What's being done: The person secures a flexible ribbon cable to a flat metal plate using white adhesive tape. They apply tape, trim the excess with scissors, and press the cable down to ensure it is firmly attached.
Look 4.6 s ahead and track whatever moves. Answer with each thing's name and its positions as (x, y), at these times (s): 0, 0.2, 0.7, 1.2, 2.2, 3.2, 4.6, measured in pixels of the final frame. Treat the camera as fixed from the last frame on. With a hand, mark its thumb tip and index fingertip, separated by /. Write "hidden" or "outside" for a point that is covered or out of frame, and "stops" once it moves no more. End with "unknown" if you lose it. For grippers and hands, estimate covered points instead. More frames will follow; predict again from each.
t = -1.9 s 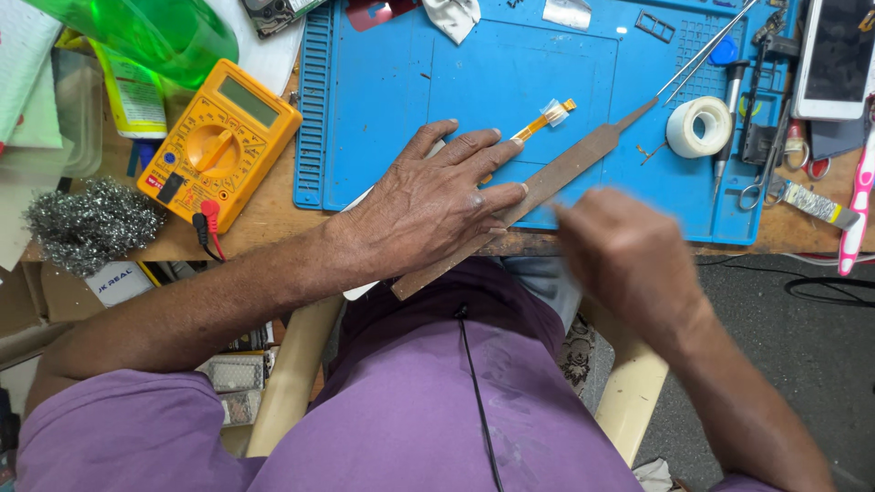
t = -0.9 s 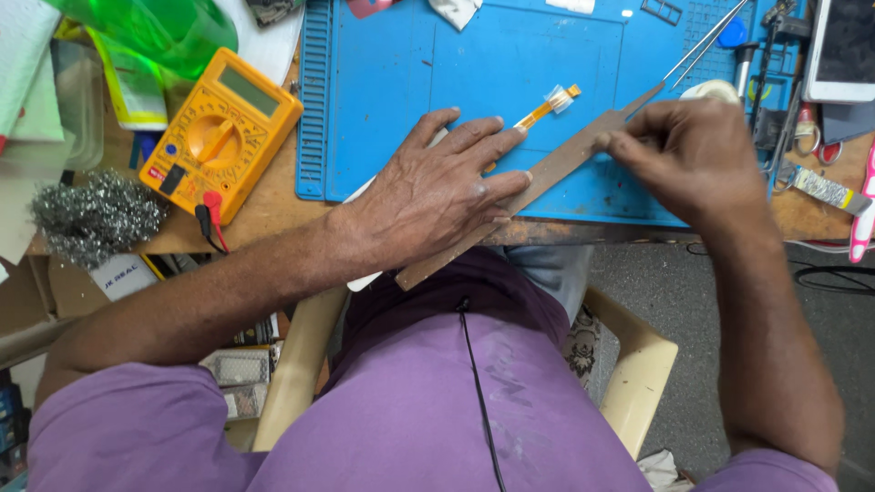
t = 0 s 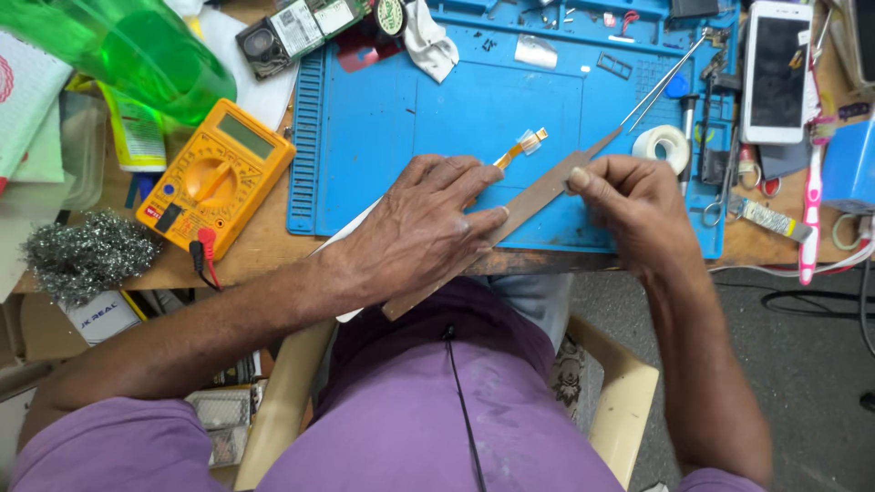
flat rusty metal file: (509, 217) (509, 217) (509, 212) (511, 209) (481, 194) (474, 129) (71, 200)
silver phone display panel with orange ribbon cable: (376, 242) (376, 242) (376, 242) (376, 242) (376, 242) (356, 286) (364, 257)
small thin metal blade: (571, 186) (570, 184) (564, 174) (558, 165) (545, 146) hidden hidden
left hand: (487, 247)/(500, 215) (484, 254)/(492, 222) (488, 245)/(492, 221) (491, 238)/(488, 221) (437, 258)/(442, 218) (403, 209)/(432, 157) (308, 268)/(304, 200)
right hand: (576, 173)/(576, 187) (580, 172)/(576, 193) (570, 179)/(572, 171) (552, 218)/(547, 199) (546, 147)/(542, 144) (437, 296)/(426, 278) (431, 291)/(427, 287)

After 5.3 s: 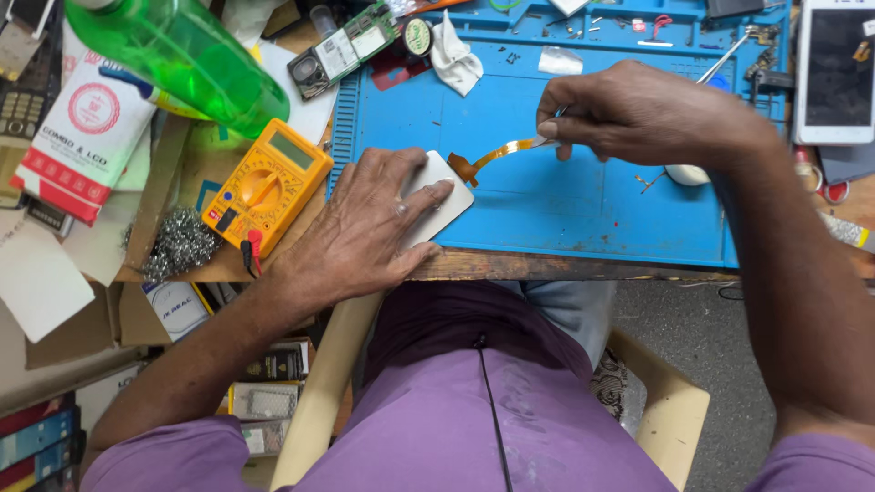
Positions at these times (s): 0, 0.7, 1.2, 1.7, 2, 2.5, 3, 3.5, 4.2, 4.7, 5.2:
small thin metal blade: hidden hidden hidden (568, 161) (576, 159) (559, 164) (558, 151) (552, 153) (547, 155) stops
left hand: (430, 251)/(449, 184) (493, 248)/(505, 169) (502, 165)/(527, 138) (509, 187)/(543, 134) (507, 192)/(542, 134) (509, 190)/(545, 136) (512, 189)/(544, 137) (514, 189)/(544, 143) stops
right hand: (546, 136)/(557, 140) (550, 175)/(552, 160) (553, 154)/(562, 145) (568, 164)/(568, 150) (567, 162)/(572, 153) (569, 179)/(568, 160) (556, 153)/(567, 150) (549, 157)/(562, 153) stops

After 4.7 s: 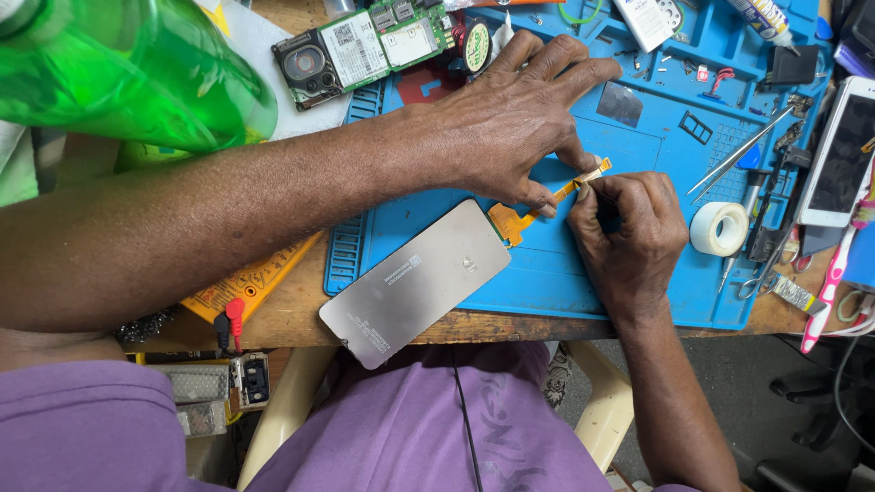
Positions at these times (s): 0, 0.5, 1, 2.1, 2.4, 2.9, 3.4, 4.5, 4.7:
small thin metal blade: (584, 184) (583, 185) (616, 201) (627, 197) (637, 223) (612, 187) (596, 191) (588, 190) (587, 190)
right hand: (581, 189)/(600, 189) (582, 189)/(601, 191) (621, 207)/(627, 202) (612, 195)/(619, 193) (643, 238)/(648, 223) (610, 196)/(619, 183) (596, 194)/(607, 191) (589, 198)/(604, 196) (590, 199)/(604, 199)

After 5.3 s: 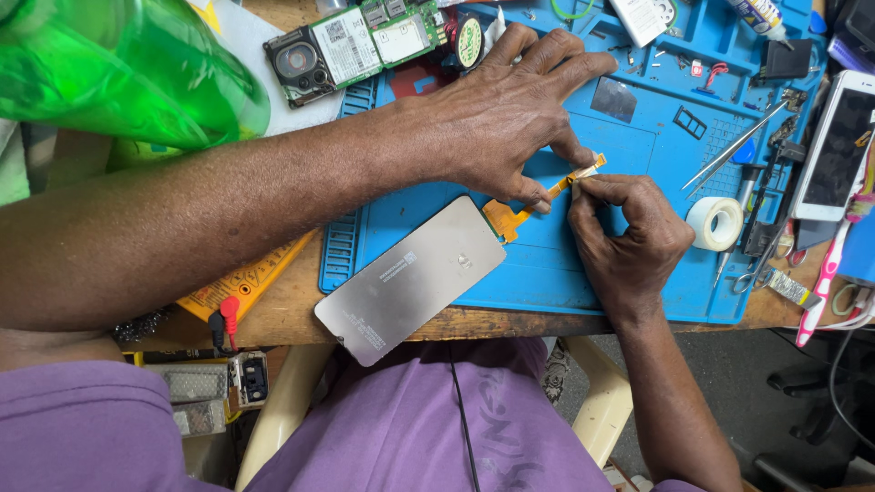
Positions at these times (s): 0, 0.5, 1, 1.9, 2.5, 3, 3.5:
right hand: (577, 191)/(592, 191) (577, 192)/(591, 192) (577, 192)/(593, 192) (579, 192)/(593, 193) (580, 191)/(594, 193) (595, 190)/(604, 197) (583, 191)/(597, 190)

